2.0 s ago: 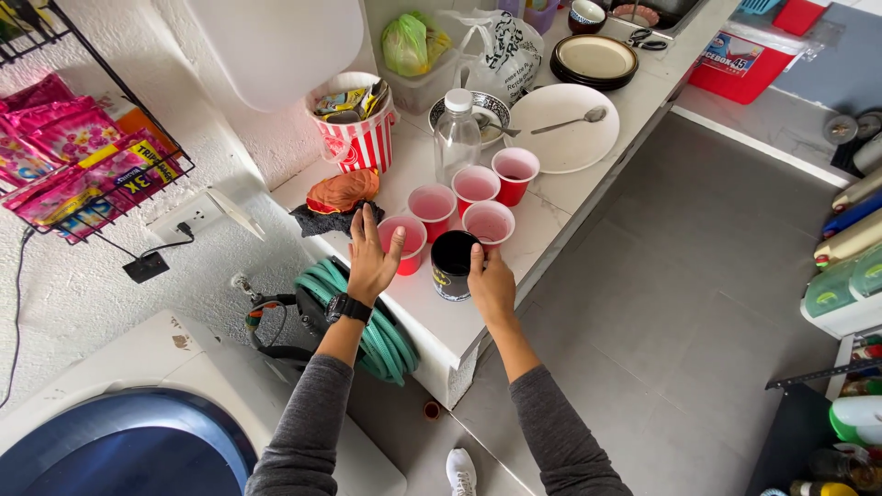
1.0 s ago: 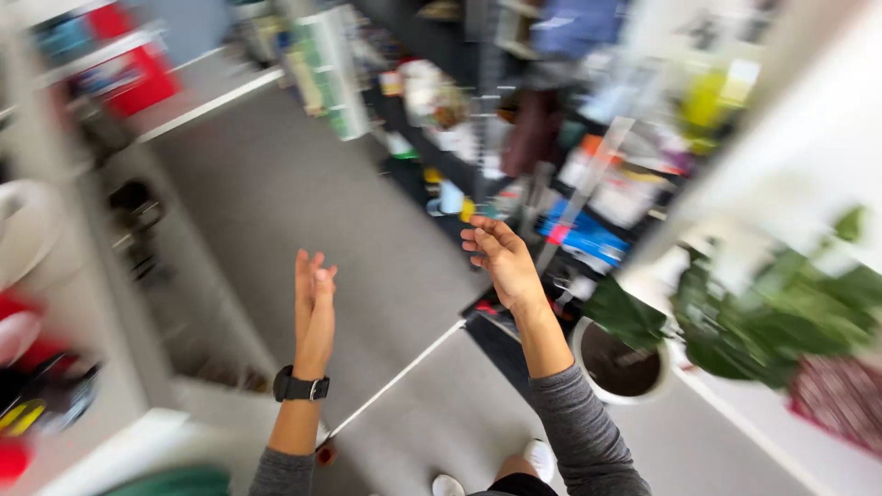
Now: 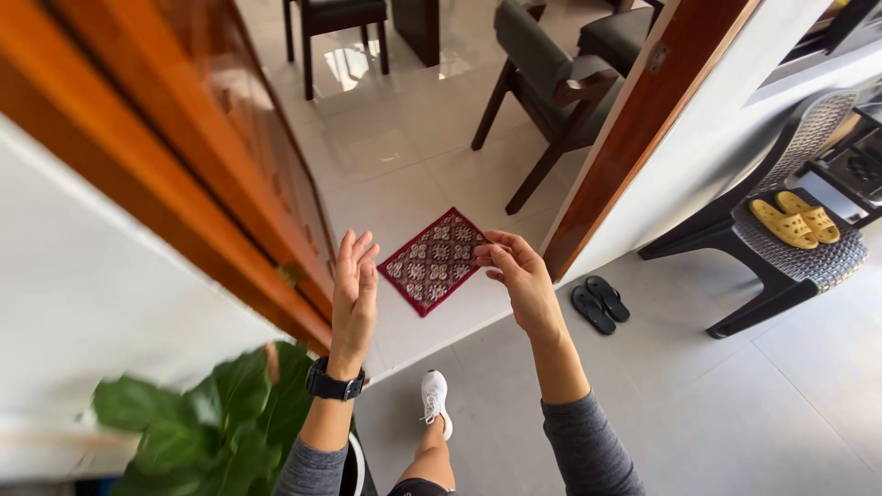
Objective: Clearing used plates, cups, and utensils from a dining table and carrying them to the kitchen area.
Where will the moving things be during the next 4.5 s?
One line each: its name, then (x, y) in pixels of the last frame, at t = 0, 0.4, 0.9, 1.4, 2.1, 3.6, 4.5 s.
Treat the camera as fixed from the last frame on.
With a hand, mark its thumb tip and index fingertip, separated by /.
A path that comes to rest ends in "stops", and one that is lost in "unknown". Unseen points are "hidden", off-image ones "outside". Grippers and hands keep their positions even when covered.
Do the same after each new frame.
left hand: (366, 265)/(351, 229) (409, 81)/(401, 77) outside outside outside outside outside
right hand: (497, 247)/(486, 235) (511, 98)/(506, 94) outside outside outside outside outside

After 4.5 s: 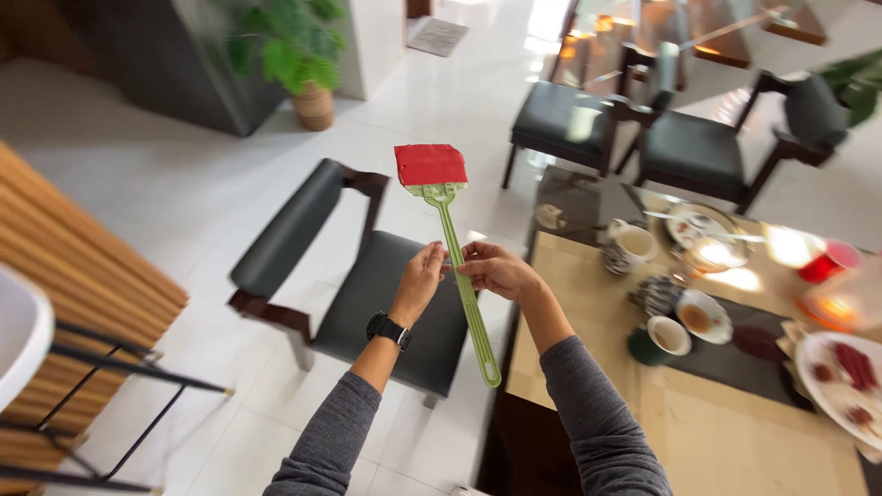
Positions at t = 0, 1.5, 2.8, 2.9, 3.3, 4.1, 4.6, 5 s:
green and red fly swatter: (449, 231) outside outside hidden hidden hidden hidden hidden
left hand: (440, 248)/(444, 241) outside outside outside (196, 213)/(206, 185) (430, 273)/(446, 249) (378, 212)/(383, 230) (354, 196)/(369, 193)
right hand: (461, 264)/(461, 256) outside outside (20, 192)/(47, 181) (311, 238)/(329, 224) (502, 349)/(520, 338) (440, 299)/(460, 293) (390, 282)/(407, 283)

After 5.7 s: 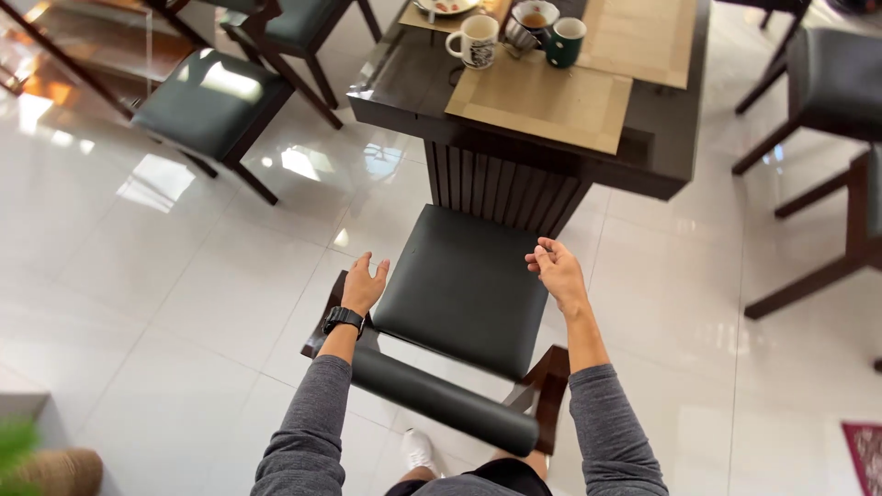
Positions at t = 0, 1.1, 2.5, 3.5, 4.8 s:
dark wooden chair with black cushions: (452, 310) (470, 318) (194, 377) (158, 392) hidden
left hand: (386, 260)/(368, 251) (373, 312)/(367, 308) (113, 495)/outside (41, 447)/(36, 454) (397, 67)/(391, 50)
right hand: (539, 247)/(539, 239) (563, 377)/(573, 377) (254, 292)/(258, 286) (175, 301)/(178, 292) (473, 81)/(483, 78)

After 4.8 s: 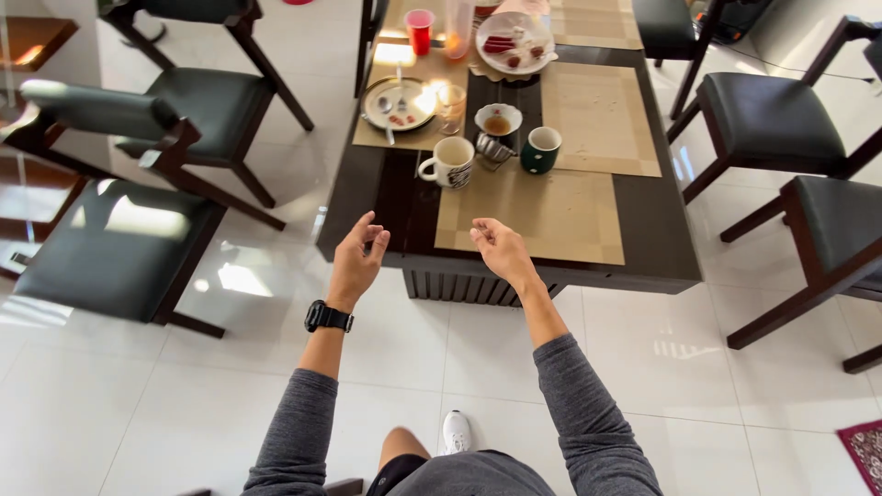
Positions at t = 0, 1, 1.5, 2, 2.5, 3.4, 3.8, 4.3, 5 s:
white mug with black print: (452, 163) (452, 170) (441, 179) (537, 115) (752, 208) outside outside outside outside
small fluted metal bowl: (493, 150) (492, 146) (496, 143) (642, 119) outside outside outside outside outside
left hand: (386, 232)/(373, 211) (445, 162)/(430, 163) (428, 166)/(430, 166) (521, 106)/(515, 95) (749, 185)/(737, 174) outside outside outside outside
right hand: (472, 230)/(476, 219) (487, 165)/(509, 149) (493, 161)/(502, 160) (629, 149)/(637, 146) outside outside outside outside outside

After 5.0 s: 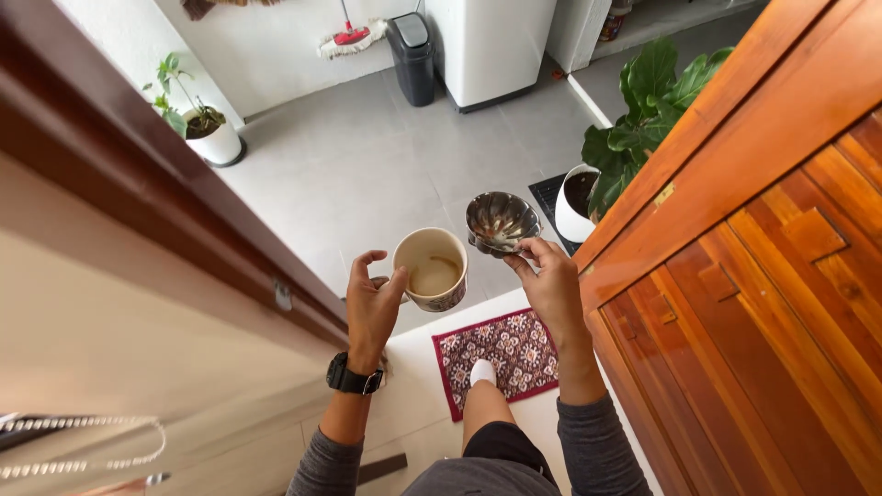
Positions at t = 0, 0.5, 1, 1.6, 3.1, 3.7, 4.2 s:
white mug with black print: (431, 270) (482, 95) (511, 1) outside outside outside outside
small fluted metal bowl: (502, 223) (545, 77) (585, 1) outside outside outside outside
left hand: (404, 269)/(385, 255) (455, 109)/(440, 104) (487, 16)/(474, 16) outside outside outside outside
right hand: (506, 258)/(517, 244) (547, 104)/(557, 93) (584, 23)/(592, 19) outside outside outside outside

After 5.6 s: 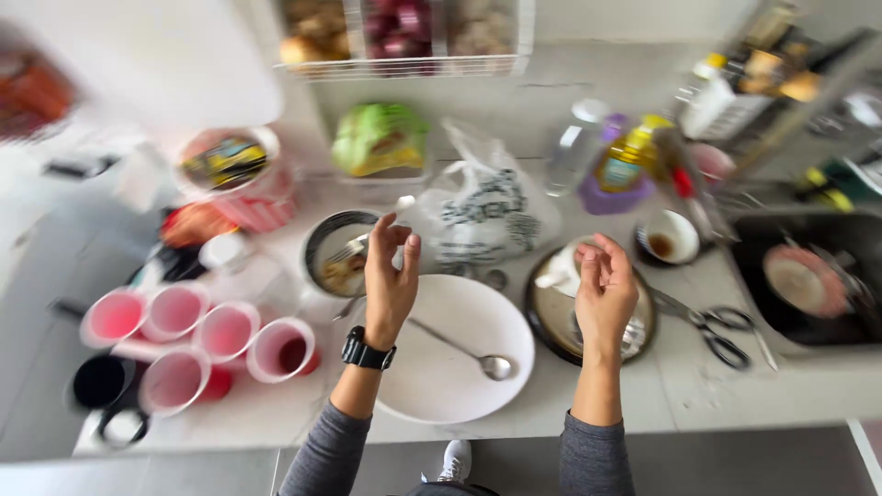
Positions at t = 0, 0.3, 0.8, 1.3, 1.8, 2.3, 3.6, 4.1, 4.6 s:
left hand: (415, 238)/(395, 214) (149, 347)/(117, 326) outside outside outside unknown
right hand: (588, 254)/(593, 239) (377, 256)/(377, 235) outside outside outside outside unknown

